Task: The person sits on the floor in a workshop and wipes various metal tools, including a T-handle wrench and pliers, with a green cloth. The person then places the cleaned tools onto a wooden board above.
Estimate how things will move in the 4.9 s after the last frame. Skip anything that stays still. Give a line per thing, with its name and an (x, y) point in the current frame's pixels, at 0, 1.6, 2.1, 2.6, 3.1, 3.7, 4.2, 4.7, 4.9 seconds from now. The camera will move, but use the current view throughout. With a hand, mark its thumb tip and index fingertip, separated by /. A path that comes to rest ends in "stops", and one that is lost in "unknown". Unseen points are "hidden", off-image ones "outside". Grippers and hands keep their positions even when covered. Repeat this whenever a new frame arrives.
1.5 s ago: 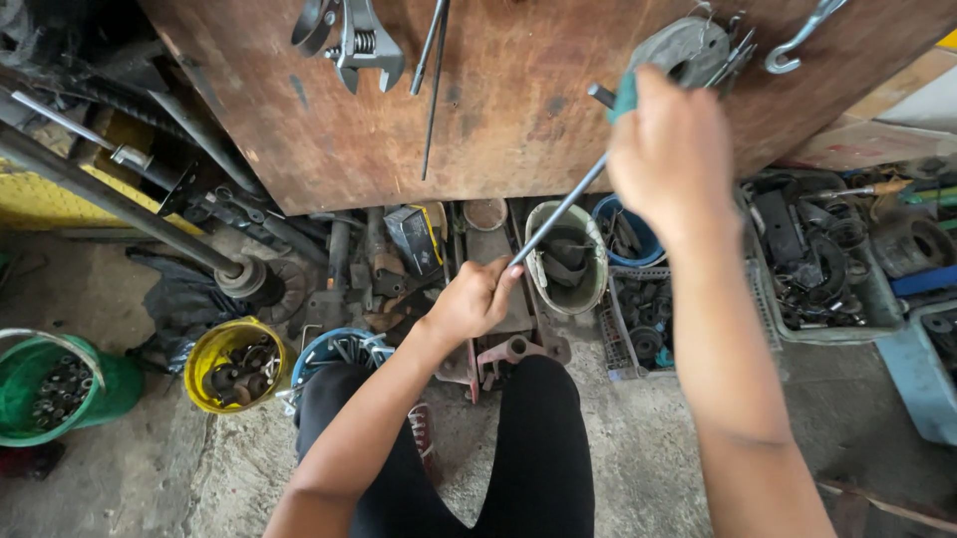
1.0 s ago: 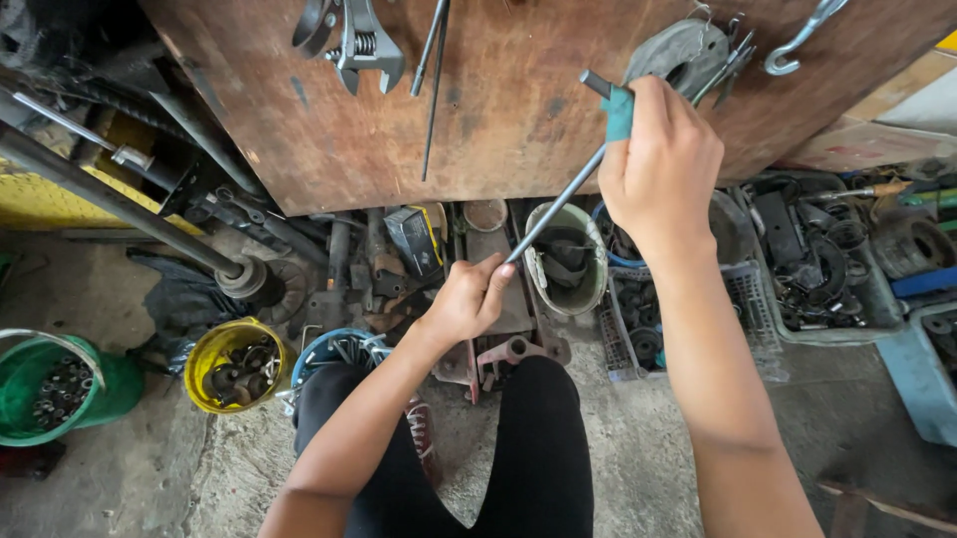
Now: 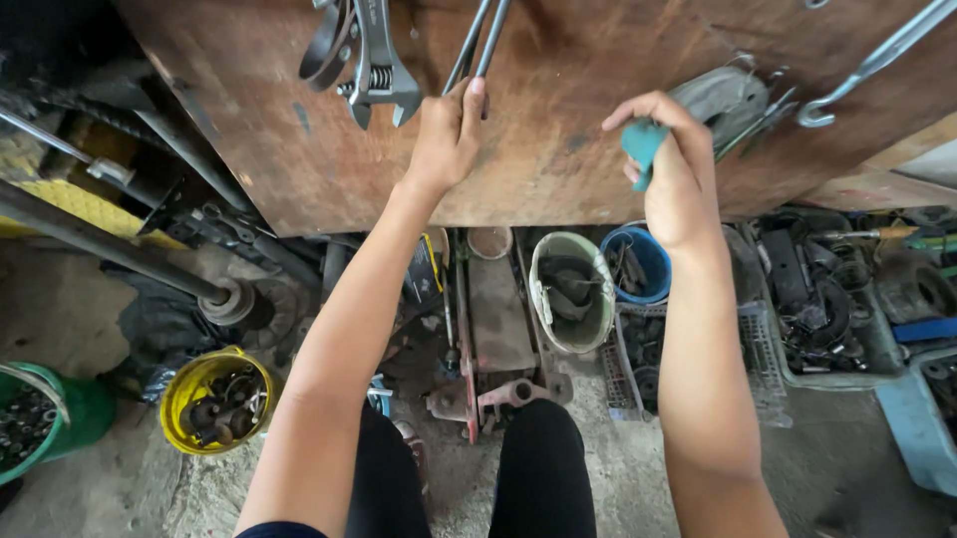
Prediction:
green cloth: (643, 145) hidden hidden hidden (640, 172) (755, 276) (746, 279) (727, 280) (724, 282)
long dark T-handle wrench: (468, 63) hidden (480, 20) (559, 65) (676, 130) (676, 303) (664, 306) (651, 309) (648, 311)
silver T-handle wrench: (489, 48) (485, 22) (497, 33) (458, 48) (492, 72) (485, 72) (479, 71) (489, 79) (496, 77)
short steel T-handle wrench: (465, 48) hidden hidden (458, 29) (504, 65) (477, 66) (466, 71) (472, 72) (478, 45)
left hand: (478, 80)/(478, 115) (494, 32)/(490, 4) (502, 65)/(494, 58) (478, 67)/(484, 88) (496, 101)/(498, 154) (482, 31)/(469, 101) (480, 19)/(468, 87) (490, 29)/(512, 87) (498, 29)/(520, 91)

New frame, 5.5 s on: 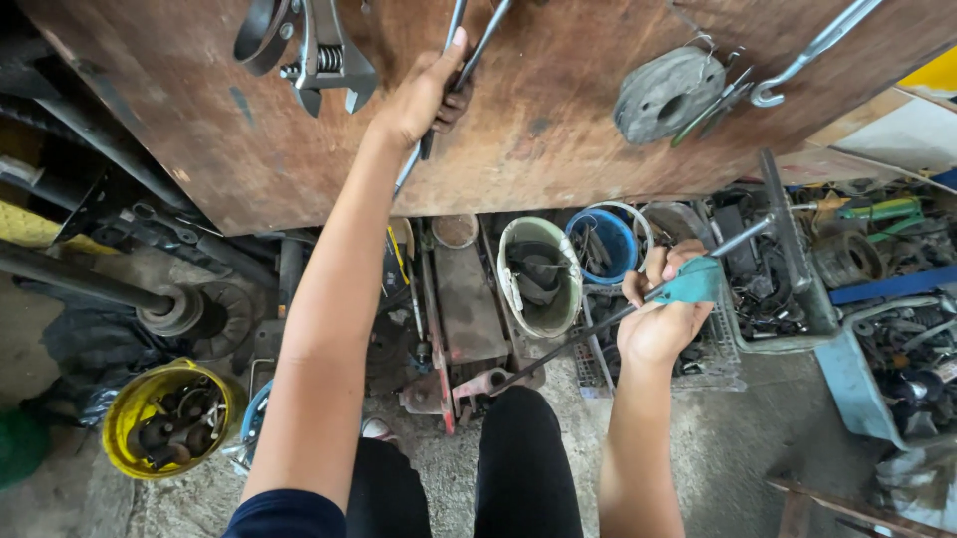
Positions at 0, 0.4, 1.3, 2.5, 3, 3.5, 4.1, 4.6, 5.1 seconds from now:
green cloth: (691, 282) (691, 283) (685, 290) (694, 297) (689, 290) (683, 292) (678, 292) (676, 296) (670, 296)
long dark T-handle wrench: (622, 314) (621, 314) (617, 321) (625, 325) (623, 318) (617, 320) (612, 322) stops
silver T-handle wrench: (465, 72) (445, 110) (435, 169) (471, 72) (447, 82) (422, 92) (465, 18) (461, 9) (463, 30)
short steel T-handle wrench: (450, 37) (447, 57) (441, 69) (441, 69) hidden hidden outside outside (453, 3)
left hand: (461, 27)/(476, 79) (481, 83)/(449, 107) (444, 133)/(453, 161) outside/(465, 11) unknown
right hand: (689, 259)/(679, 270) (687, 261)/(677, 272) (680, 268)/(670, 281) (686, 280)/(682, 288) (685, 270)/(672, 285) (672, 276)/(666, 287) (674, 275)/(662, 281) (672, 278)/(661, 289) (666, 280)/(653, 289)

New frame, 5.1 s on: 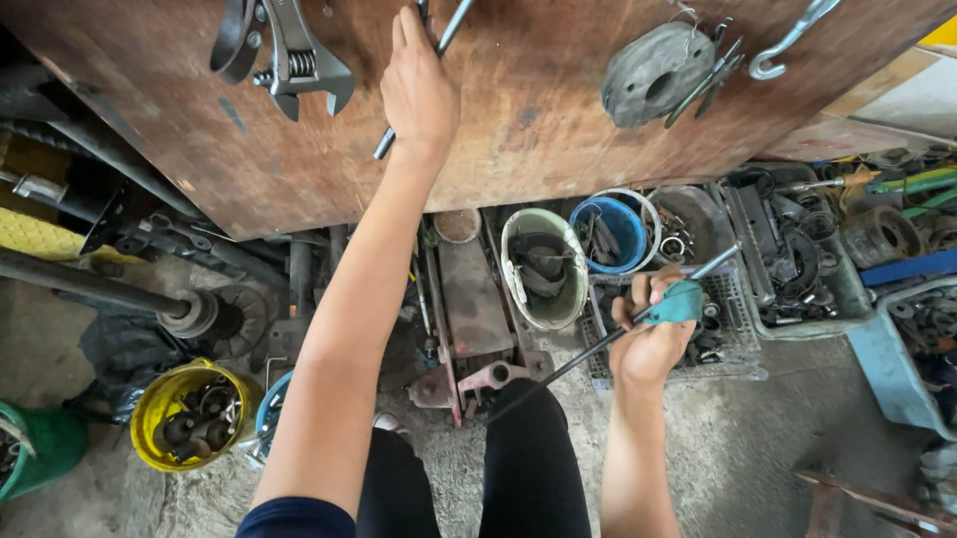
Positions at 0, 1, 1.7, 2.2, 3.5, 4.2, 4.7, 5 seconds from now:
green cloth: (677, 303) (671, 304) (677, 302) (669, 304) (674, 301) (693, 268) (667, 249) (560, 256)
long dark T-handle wrench: (610, 336) (608, 337) (611, 336) (607, 338) (611, 337) (615, 318) (590, 312) (533, 338)
silver T-handle wrench: (449, 33) (452, 14) (424, 5) outside outside (445, 240) stops
short steel T-handle wrench: (423, 12) (437, 14) outside hidden hidden (444, 206) stops
left hand: (432, 32)/(416, 24) (446, 33)/(452, 21) (408, 1)/outside outside/(415, 22) (399, 7)/(376, 1) (574, 320)/(569, 314) (559, 364)/(550, 392) (529, 372)/(525, 392)
right hand: (672, 287)/(659, 296) (669, 289)/(656, 294) (671, 286)/(659, 297) (670, 286)/(655, 297) (667, 284)/(661, 298) (683, 252)/(678, 260) (649, 229)/(615, 204) (575, 243)/(582, 238)

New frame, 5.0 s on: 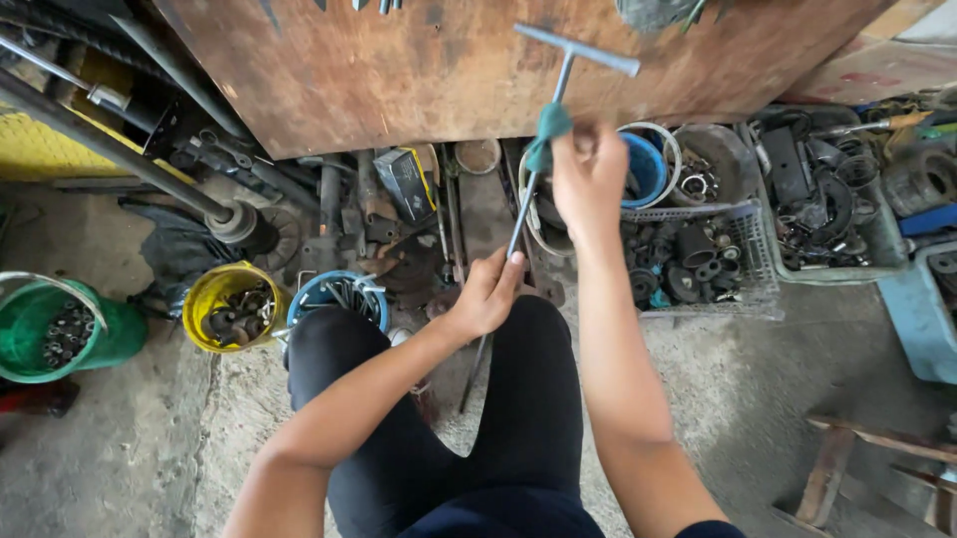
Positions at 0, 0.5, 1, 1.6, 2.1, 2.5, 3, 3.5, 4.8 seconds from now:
green cloth: (549, 131) (543, 134) (538, 81) (465, 192) (559, 12) (476, 184) (638, 73) (529, 160) (609, 311)
long dark T-handle wrench: (522, 217) (512, 226) (506, 200) (457, 165) (535, 120) (464, 121) (594, 158) (530, 123) (526, 274)
left hand: (518, 253)/(515, 275) (510, 255)/(507, 276) (506, 241)/(505, 260) (479, 231)/(494, 244) (511, 280)/(509, 300) (497, 255)/(505, 270) (530, 322)/(524, 337) (539, 331)/(534, 348) (392, 190)/(389, 191)
right hand: (562, 116)/(571, 116) (548, 120)/(537, 111) (541, 60)/(528, 65) (459, 183)/(448, 186) outside/(536, 17) (473, 169)/(466, 183) (633, 45)/(621, 67) (527, 133)/(514, 150) (605, 306)/(603, 338)

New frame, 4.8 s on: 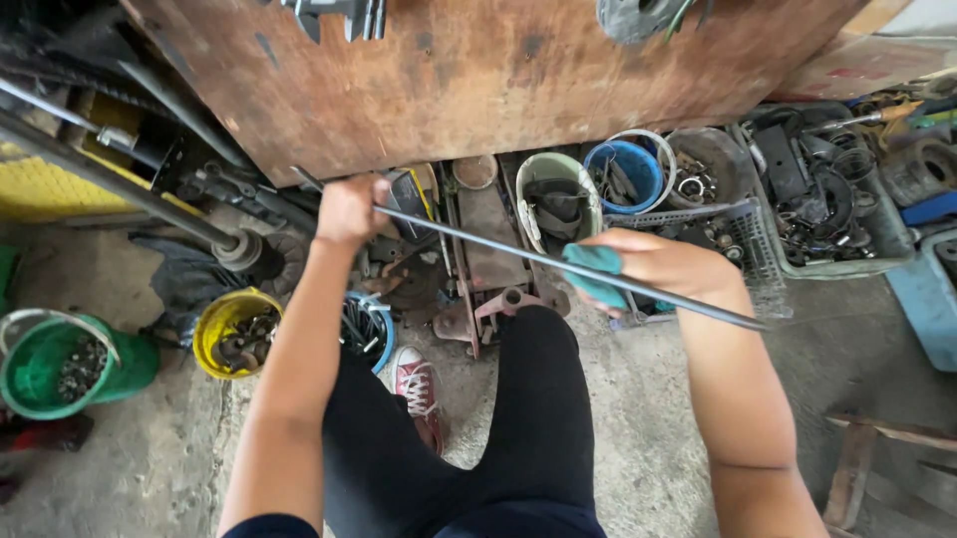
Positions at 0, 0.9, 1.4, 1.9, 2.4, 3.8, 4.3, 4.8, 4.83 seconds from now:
green cloth: (594, 273) outside (474, 194) (463, 88) outside (539, 176) (505, 144) (468, 144) (465, 143)
long dark T-handle wrench: (516, 251) (551, 163) (463, 164) (456, 171) (470, 206) (488, 215) (488, 203) (497, 201) (496, 202)
left hand: (386, 183)/(384, 185) (523, 320)/(520, 349) (476, 292)/(492, 322) (450, 322)/(458, 355) (452, 380)/(459, 408) (452, 187)/(465, 196) (474, 164)/(491, 169) (470, 175)/(497, 176) (474, 177)/(498, 181)
right hand: (588, 268)/(591, 302) outside (471, 178)/(455, 187) (465, 64)/(444, 75) outside (547, 188)/(532, 182) (533, 139)/(509, 140) (493, 123)/(479, 159) (492, 122)/(478, 158)

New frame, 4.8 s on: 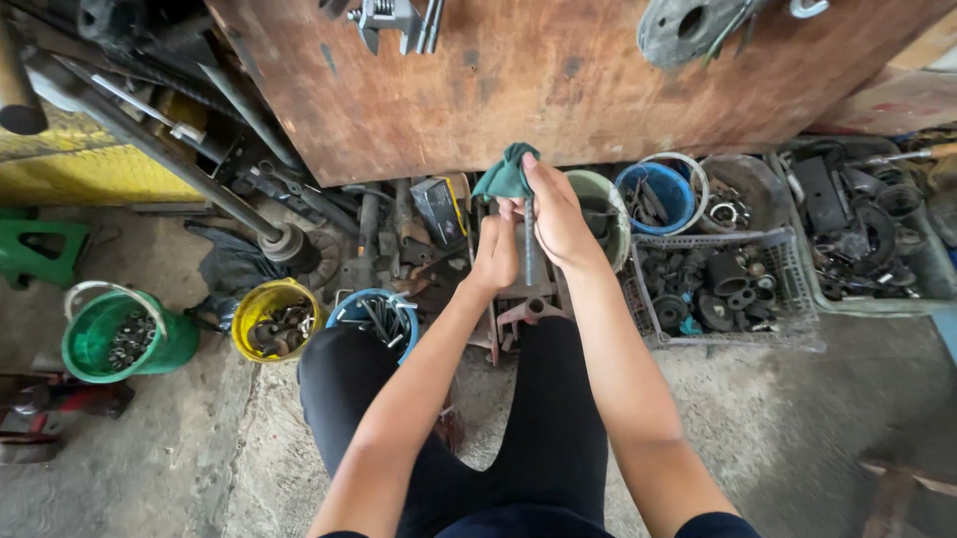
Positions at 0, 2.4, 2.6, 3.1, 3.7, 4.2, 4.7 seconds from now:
long dark T-handle wrench: (529, 232) (421, 10) outside outside outside outside outside
silver T-handle wrench: (425, 27) hidden hidden outside outside outside (577, 59)
short steel T-handle wrench: (435, 27) hidden hidden outside outside (510, 1) (570, 66)
left hand: (509, 206)/(531, 210) outside outside outside outside outside outside
right hand: (533, 157)/(516, 190) outside outside outside outside outside (582, 1)/(584, 27)

